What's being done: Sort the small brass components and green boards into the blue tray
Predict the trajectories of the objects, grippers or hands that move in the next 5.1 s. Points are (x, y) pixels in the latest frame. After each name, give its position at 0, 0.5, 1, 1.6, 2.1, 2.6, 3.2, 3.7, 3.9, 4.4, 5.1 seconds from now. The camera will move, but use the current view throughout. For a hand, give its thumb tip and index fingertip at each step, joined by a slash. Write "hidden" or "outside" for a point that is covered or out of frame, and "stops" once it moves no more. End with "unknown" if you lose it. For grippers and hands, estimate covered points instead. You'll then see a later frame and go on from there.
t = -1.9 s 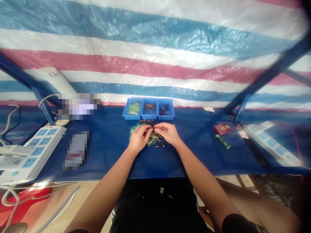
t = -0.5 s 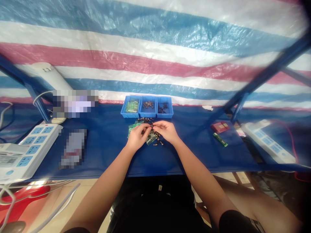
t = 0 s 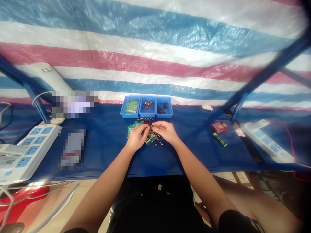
small black component: (151, 126) (151, 126) (151, 126) (151, 127) (164, 120) (162, 115) hidden hidden hidden hidden hidden
small black component: hidden hidden hidden hidden hidden hidden (160, 121) (151, 126) stops
right hand: (153, 129)/(152, 125) (154, 129)/(152, 124) (154, 129)/(152, 126) (153, 129)/(152, 127) (165, 116)/(166, 115) (164, 118)/(162, 115) (161, 121)/(158, 121) (153, 128)/(151, 126) (153, 128)/(152, 128) (153, 130)/(151, 126) (152, 130)/(150, 125)

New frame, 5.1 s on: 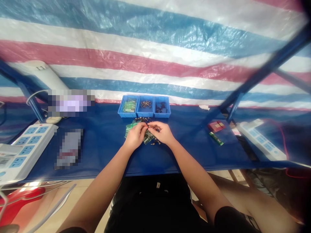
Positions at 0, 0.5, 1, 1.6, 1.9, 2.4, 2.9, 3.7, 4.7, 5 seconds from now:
right hand: (149, 129)/(148, 124) (149, 129)/(148, 125) (149, 129)/(147, 125) (149, 128)/(147, 124) (149, 128)/(147, 123) (149, 128)/(147, 124) (150, 125)/(148, 120) (156, 123)/(153, 123) (161, 123)/(159, 125) (157, 123)/(155, 124)

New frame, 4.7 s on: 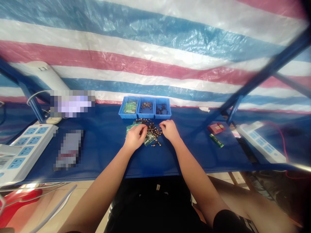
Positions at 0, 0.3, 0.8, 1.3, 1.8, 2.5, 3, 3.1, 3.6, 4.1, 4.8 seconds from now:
small black component: (160, 125) (156, 124) (149, 127) (149, 128) (149, 127) (150, 126) (150, 126) (150, 126) (150, 126) (149, 127) (155, 126)
right hand: (162, 125)/(159, 126) (158, 124)/(156, 125) (152, 129)/(150, 127) (151, 130)/(149, 128) (152, 129)/(150, 126) (152, 128)/(151, 125) (153, 128)/(151, 125) (153, 128)/(151, 126) (153, 128)/(151, 126) (152, 128)/(150, 126) (155, 125)/(154, 125)

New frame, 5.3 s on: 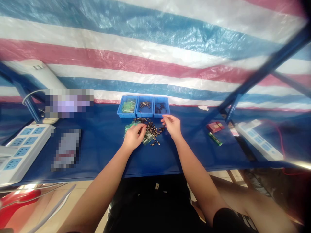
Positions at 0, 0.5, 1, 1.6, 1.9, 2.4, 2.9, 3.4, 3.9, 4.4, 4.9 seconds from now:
small black component: hidden hidden hidden hidden (158, 128) (152, 126) (149, 127) stops
left hand: (145, 128)/(146, 127) (145, 129)/(147, 127) (145, 129)/(147, 127) (145, 129)/(146, 127) (145, 129)/(147, 127) (150, 133)/(152, 126) (147, 129)/(148, 127) stops
right hand: (166, 117)/(164, 115) (160, 124)/(158, 123) (170, 114)/(170, 110) (162, 127)/(162, 125) (159, 129)/(157, 126) (151, 128)/(152, 124) (151, 129)/(150, 127) (151, 129)/(149, 127) (149, 132)/(148, 128) (151, 129)/(149, 126) (151, 129)/(149, 127)

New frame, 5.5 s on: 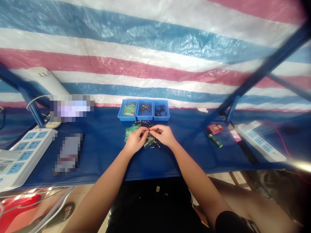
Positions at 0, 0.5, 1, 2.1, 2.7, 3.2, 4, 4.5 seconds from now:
small black component: hidden hidden hidden hidden hidden hidden (159, 131) (151, 129)
right hand: (151, 132)/(149, 130) (151, 132)/(149, 129) (152, 131)/(150, 128) (152, 128)/(152, 129) (165, 118)/(165, 113) (161, 133)/(159, 132) (160, 131)/(159, 132) (153, 131)/(153, 128)

